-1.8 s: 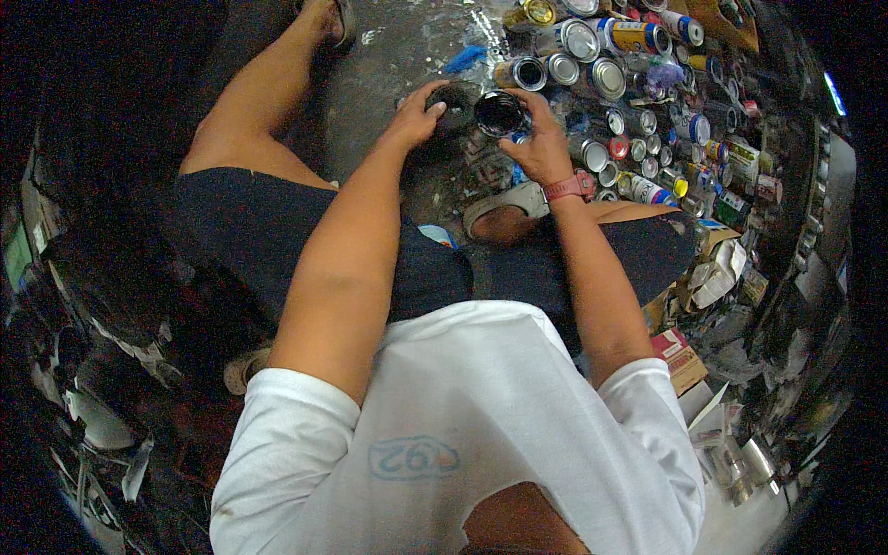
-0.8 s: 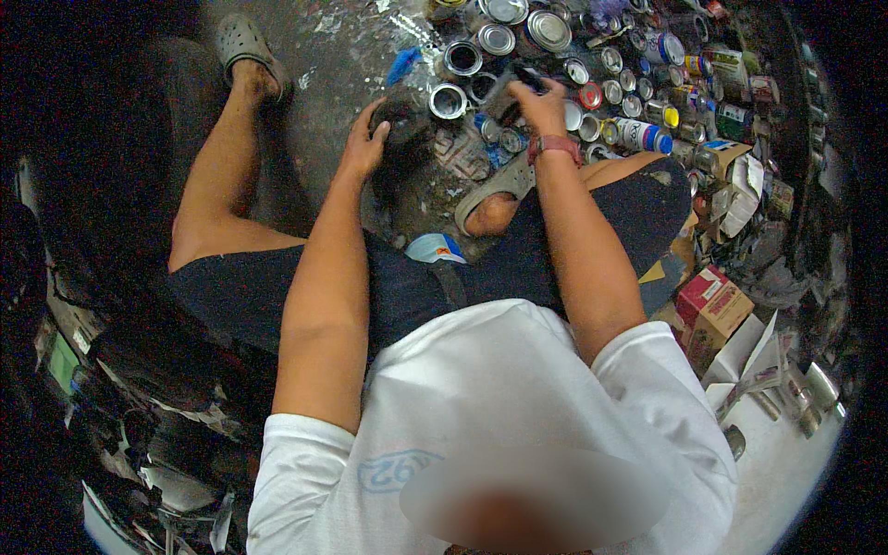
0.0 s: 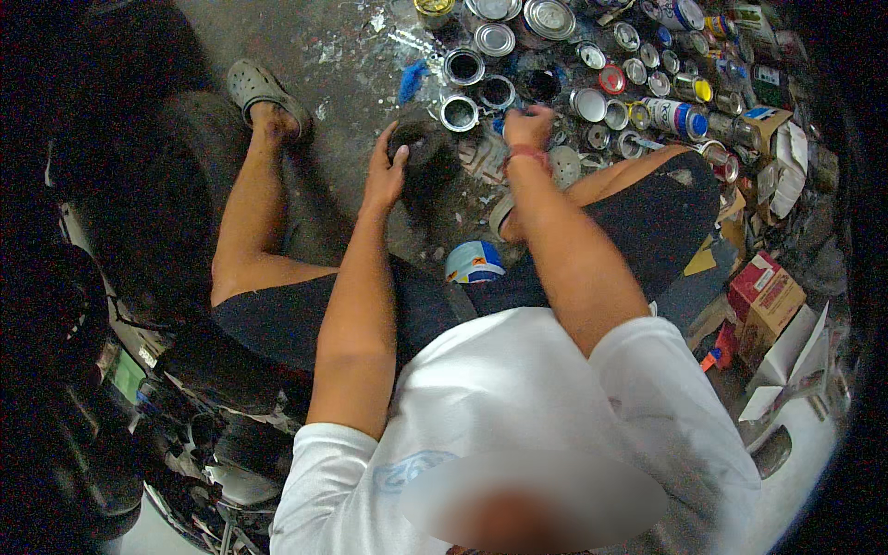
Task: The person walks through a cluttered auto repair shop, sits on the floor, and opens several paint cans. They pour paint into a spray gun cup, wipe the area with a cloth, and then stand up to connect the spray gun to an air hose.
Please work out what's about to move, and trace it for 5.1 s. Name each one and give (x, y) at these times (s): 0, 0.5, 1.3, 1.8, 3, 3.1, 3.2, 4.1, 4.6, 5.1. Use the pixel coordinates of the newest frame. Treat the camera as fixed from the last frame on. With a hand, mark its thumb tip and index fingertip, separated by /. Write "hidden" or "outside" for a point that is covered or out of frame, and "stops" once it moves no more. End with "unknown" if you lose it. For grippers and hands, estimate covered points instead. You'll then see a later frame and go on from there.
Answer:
metal spray gun with cup: (419, 158) (415, 161) (413, 159) (417, 133) (367, 101) (385, 98) (414, 102) hidden hidden hidden
dark paint straining cloth: (415, 142) (411, 143) (417, 146) (534, 66) hidden hidden hidden hidden hidden hidden
left hand: (405, 149)/(394, 123) (394, 139)/(367, 128) (396, 152)/(404, 147) (405, 137)/(409, 135) (338, 104)/(362, 101) (344, 98)/(366, 94) (362, 88)/(369, 88) unknown
right hand: (507, 113)/(530, 106) (430, 144)/(440, 139) (435, 145)/(446, 140) (540, 79)/(550, 73) (570, 112)/(602, 95) (570, 114)/(602, 94) (577, 117)/(602, 92) unknown

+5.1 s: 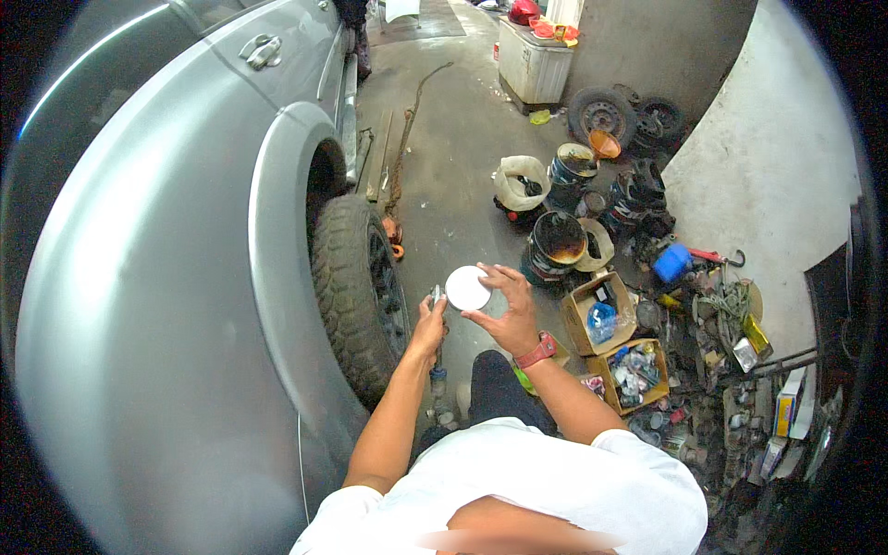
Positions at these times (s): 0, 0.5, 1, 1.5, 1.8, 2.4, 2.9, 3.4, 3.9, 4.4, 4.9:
metal spray gun with cup: (444, 297) (433, 162) (445, 78) (445, 49) (438, 27) outside outside outside outside outside outside
white spray cup lid: (468, 287) (456, 124) (455, 53) (454, 27) (447, 9) outside outside outside outside outside outside
left hand: (442, 295)/(430, 295) (435, 153)/(420, 168) (443, 71)/(429, 82) (445, 44)/(436, 53) (439, 22)/(431, 32) outside/(428, 2) outside outside outside outside outside
right hand: (467, 315)/(483, 280) (460, 142)/(465, 113) (459, 62)/(450, 49) (455, 34)/(452, 25) (449, 14)/(445, 7) outside outside outside outside outside outside

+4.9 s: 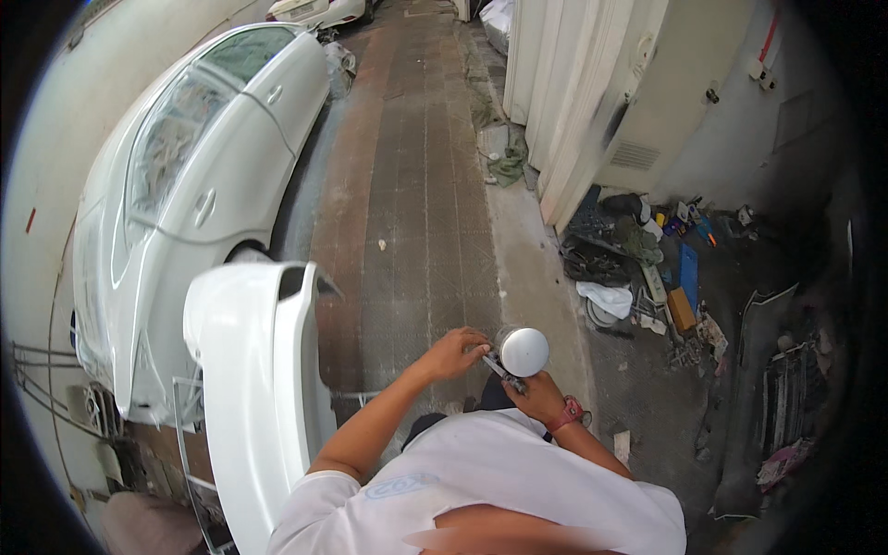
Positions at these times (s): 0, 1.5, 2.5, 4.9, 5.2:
metal spray gun with cup: (504, 364) (434, 47) (471, 43) outside outside
white spray cup lid: (524, 351) (438, 43) (474, 40) outside outside
left hand: (485, 350)/(486, 342) (413, 51)/(410, 55) (378, 26)/(375, 30) unknown
right hand: (506, 385)/(505, 371) (434, 47)/(434, 49) (462, 45)/(469, 44) outside outside

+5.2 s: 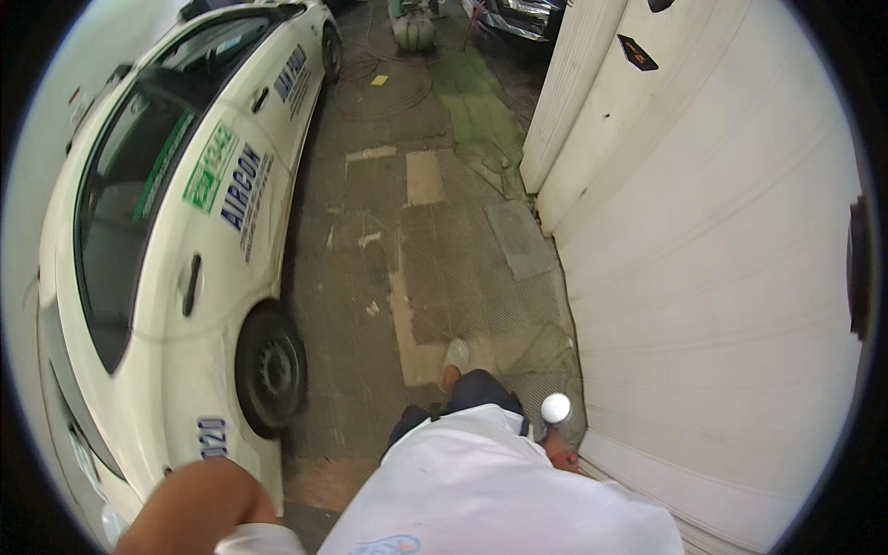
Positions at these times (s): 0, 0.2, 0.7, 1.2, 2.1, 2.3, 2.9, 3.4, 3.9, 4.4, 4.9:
metal spray gun with cup: (549, 423) (531, 315) (403, 118) (391, 55) (377, 23) (374, 21) (401, 40) (383, 28) (383, 5) outside outside
white spray cup lid: (556, 408) (533, 297) (396, 107) (375, 49) (359, 19) (359, 17) (388, 30) (374, 16) outside outside outside
red air hose: hidden (469, 40) (469, 40) (469, 40) (469, 40) (469, 40) (483, 31) (453, 5) outside stops
right hand: (542, 435)/(547, 415) (529, 330)/(528, 309) (408, 125)/(402, 115) (454, 42)/(452, 38) (460, 15)/(459, 16) (457, 20)/(456, 21) (466, 52)/(464, 54) (435, 23)/(428, 24) outside stops

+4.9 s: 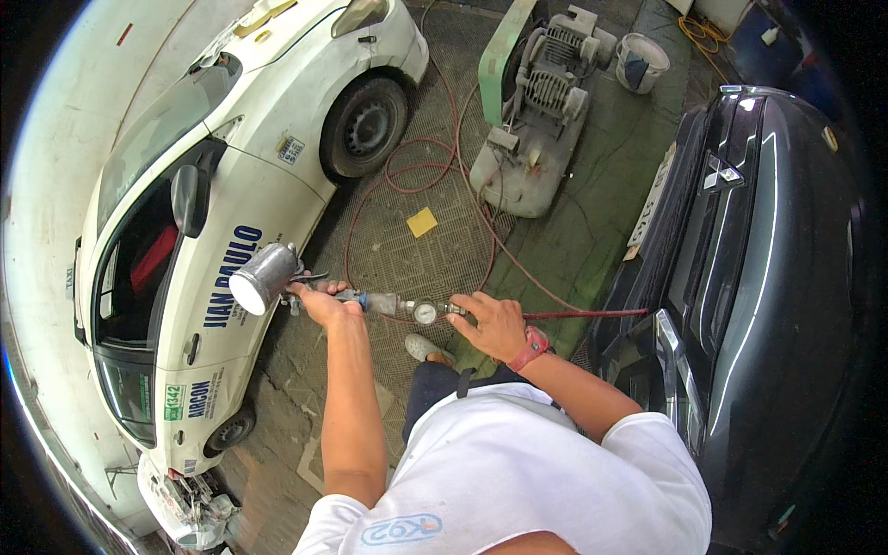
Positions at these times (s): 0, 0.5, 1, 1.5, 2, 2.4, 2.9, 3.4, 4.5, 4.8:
metal spray gun with cup: (291, 282) (288, 259) (258, 305) (250, 289) (233, 327) (210, 338) (262, 276) (396, 174) (460, 236) (458, 243)
white spray cup lid: (247, 293) (230, 279) (215, 320) (203, 300) (191, 343) (172, 345) (235, 270) (426, 155) (464, 230) (466, 242)
red air hose: (562, 315) (567, 337) (511, 321) (522, 313) (478, 286) (465, 344) (508, 377) (478, 205) stops
left hand: (285, 285)/(310, 279) (279, 265)/(303, 244) (252, 301)/(272, 298) (241, 287)/(261, 290) (229, 324)/(246, 320) (206, 337)/(221, 331) (260, 273)/(277, 276) (360, 176)/(397, 187) (424, 241)/(405, 251) (425, 238)/(407, 247)
right hand: (454, 318)/(455, 301) (440, 340)/(448, 340) (533, 318)/(543, 312) (594, 305)/(602, 307) (547, 302)/(553, 302) (566, 346)/(572, 352) (557, 395)/(562, 378) (374, 202)/(395, 180) (440, 242)/(465, 237) (439, 250)/(460, 241)

